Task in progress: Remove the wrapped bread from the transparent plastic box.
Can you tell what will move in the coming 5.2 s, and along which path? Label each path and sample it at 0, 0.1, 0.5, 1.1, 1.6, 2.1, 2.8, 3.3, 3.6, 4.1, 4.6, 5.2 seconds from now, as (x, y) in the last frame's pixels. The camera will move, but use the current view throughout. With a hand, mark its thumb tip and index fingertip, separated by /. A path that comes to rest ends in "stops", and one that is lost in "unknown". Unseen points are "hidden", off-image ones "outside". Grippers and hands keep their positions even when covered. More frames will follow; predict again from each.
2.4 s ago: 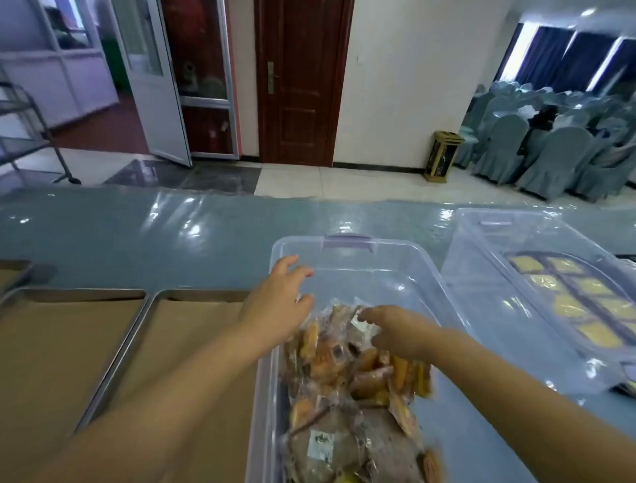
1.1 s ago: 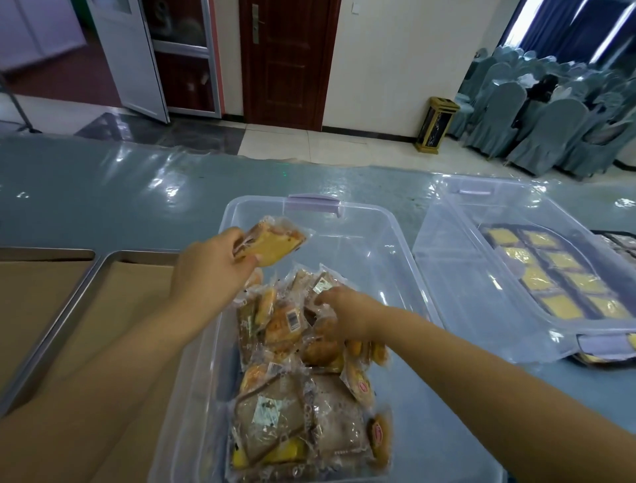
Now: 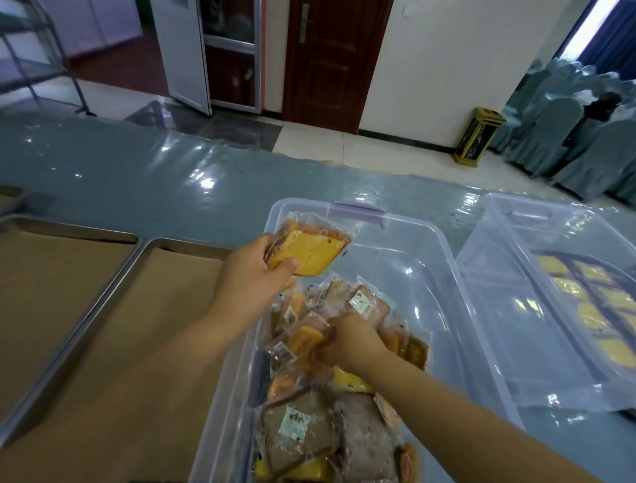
wrapped yellow toast slice: (308, 249) (308, 249) (307, 247) (156, 199) outside outside outside outside outside outside stops
orange buns in clear barcode wrappers: (301, 343) (297, 345) (297, 348) (262, 241) outside outside outside outside outside outside outside outside
left hand: (294, 258)/(291, 257) (296, 258)/(292, 254) (297, 255)/(293, 250) (133, 213)/(116, 208) outside outside outside outside outside outside outside outside
right hand: (316, 350)/(327, 347) (311, 348)/(311, 340) (310, 352)/(304, 320) (268, 246)/(275, 263) outside outside outside outside outside outside outside outside

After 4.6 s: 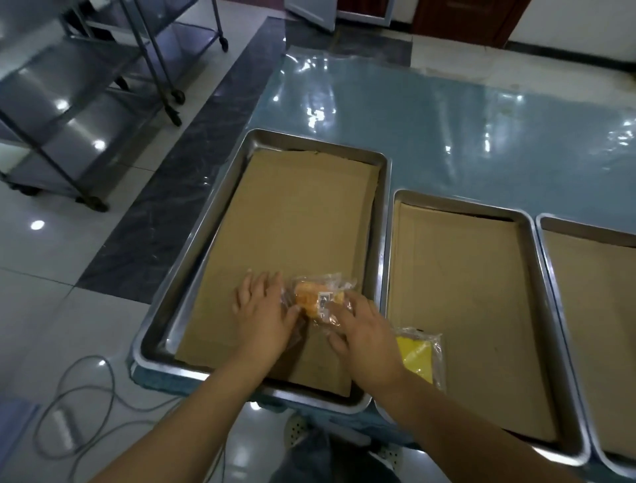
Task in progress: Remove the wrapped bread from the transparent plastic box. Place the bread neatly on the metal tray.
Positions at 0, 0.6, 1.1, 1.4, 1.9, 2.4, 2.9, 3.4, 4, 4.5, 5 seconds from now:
orange buns in clear barcode wrappers: (316, 299) (304, 314) stops
left hand: (296, 302)/(278, 268) outside outside outside outside outside outside outside outside outside outside
right hand: (329, 334)/(328, 303) outside outside outside outside outside outside outside outside outside outside

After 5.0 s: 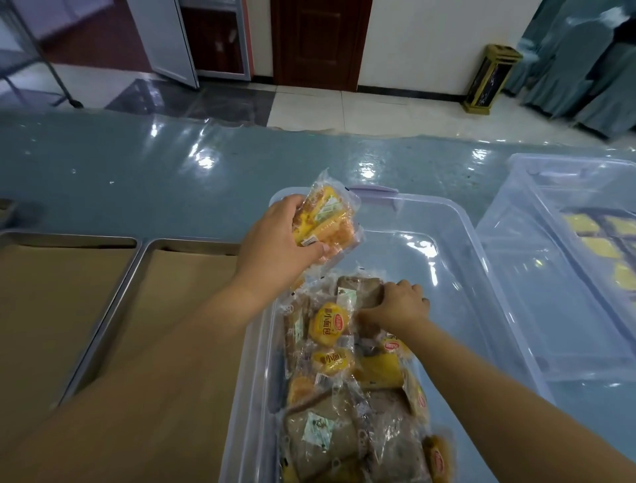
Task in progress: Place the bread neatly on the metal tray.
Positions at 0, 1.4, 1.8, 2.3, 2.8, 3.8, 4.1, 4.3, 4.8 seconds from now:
bunch of yellow and orange bread packets: (325, 221) outside outside outside outside stops
wrapped brown bread slice: (358, 301) outside outside outside (0, 424) stops
wrapped brown bread slice: (353, 294) (353, 294) (353, 294) (353, 294) (353, 294) (353, 294) (358, 303) (362, 307) (354, 273)
left hand: (329, 243)/(310, 199) outside outside outside outside (316, 294)/(318, 278) (320, 298)/(321, 290) (314, 296)/(319, 296) (331, 297)/(314, 255)
right hand: (358, 309)/(383, 300) outside outside outside outside (384, 302)/(388, 292) (369, 311)/(383, 299) (365, 314)/(379, 313) (368, 234)/(373, 251)

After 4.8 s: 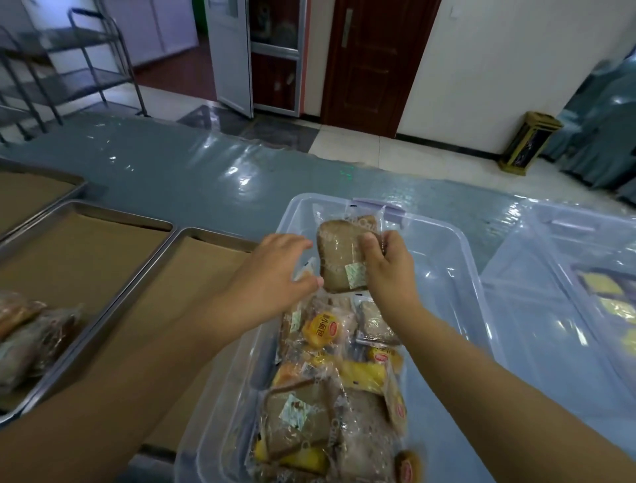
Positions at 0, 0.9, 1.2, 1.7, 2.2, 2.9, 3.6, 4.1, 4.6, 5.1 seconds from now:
wrapped brown bread slice: (345, 255) (305, 231) (307, 232) (307, 236) (310, 234) (104, 218) outside (5, 317) (44, 301) (78, 286)
pair of small buns in yellow-label wrappers: (323, 339) (328, 319) (325, 319) (325, 322) (353, 307) (65, 207) outside outside (17, 287) outside
left hand: (324, 278)/(316, 244) (298, 237)/(285, 239) (301, 239)/(285, 240) (301, 240)/(288, 241) (301, 239)/(286, 242) (60, 221)/(53, 212) outside outside (5, 296)/(14, 273) outside/(15, 294)
right hand: (364, 231)/(367, 247) (329, 295)/(349, 285) (326, 296)/(342, 297) (315, 300)/(336, 300) (357, 283)/(381, 293) (124, 177)/(159, 176) outside/(13, 259) (1, 253)/(27, 249) (47, 275)/(91, 256) (62, 262)/(77, 253)

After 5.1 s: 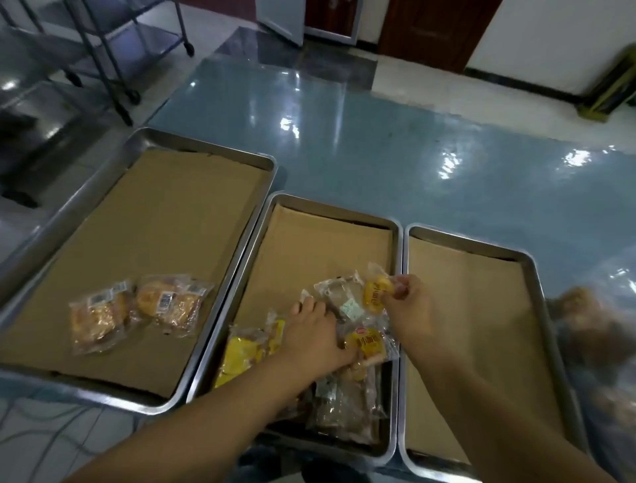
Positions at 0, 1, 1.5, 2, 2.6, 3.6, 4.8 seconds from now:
pair of small buns in yellow-label wrappers: (373, 319) (378, 301) (128, 305) (82, 305) (98, 319) hidden hidden
left hand: (359, 345)/(329, 322) (369, 341)/(365, 288) (122, 320)/(102, 280) (83, 309)/(60, 269) (266, 296)/(271, 279) outside outside
right hand: (382, 292)/(388, 280) (394, 289)/(398, 286) (176, 300)/(188, 280) (139, 315)/(164, 279) (307, 304)/(307, 297) outside outside

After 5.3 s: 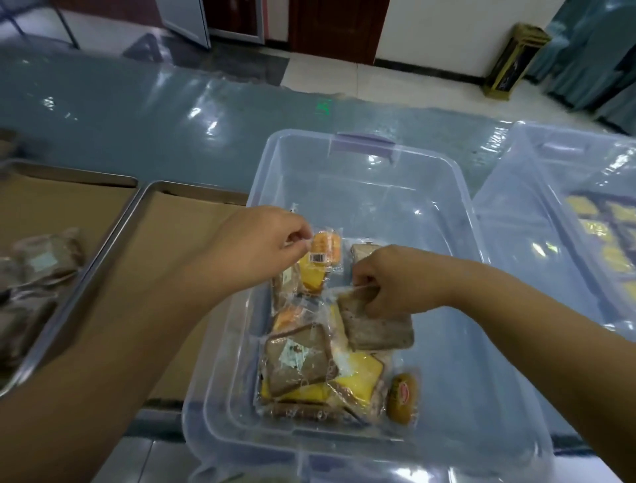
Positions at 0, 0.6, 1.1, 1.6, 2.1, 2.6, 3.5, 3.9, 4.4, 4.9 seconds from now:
stack of wrapped brown bread slices: (375, 320) (317, 362) (341, 290) (323, 204) (318, 208) (316, 202) (318, 205) (302, 172) (28, 217) (58, 330)
wrapped brown bread slice: (364, 253) (364, 253) (364, 253) (364, 253) (354, 262) (367, 302) (332, 376) (305, 261) (34, 200) (96, 296)
left hand: (312, 239)/(313, 237) (304, 229)/(308, 231) (340, 293)/(349, 233) (317, 200)/(299, 188) (315, 202)/(296, 191) (313, 198)/(292, 186) (313, 198)/(291, 185) (296, 169)/(272, 156) (19, 212)/outside (52, 321)/(41, 292)
right hand: (363, 309)/(369, 299) (322, 355)/(303, 313) (358, 306)/(360, 290) (372, 238)/(378, 228) (365, 269)/(360, 246) (366, 281)/(375, 280) (342, 379)/(341, 348) (317, 281)/(335, 250) (45, 215)/(61, 181) (99, 290)/(122, 276)

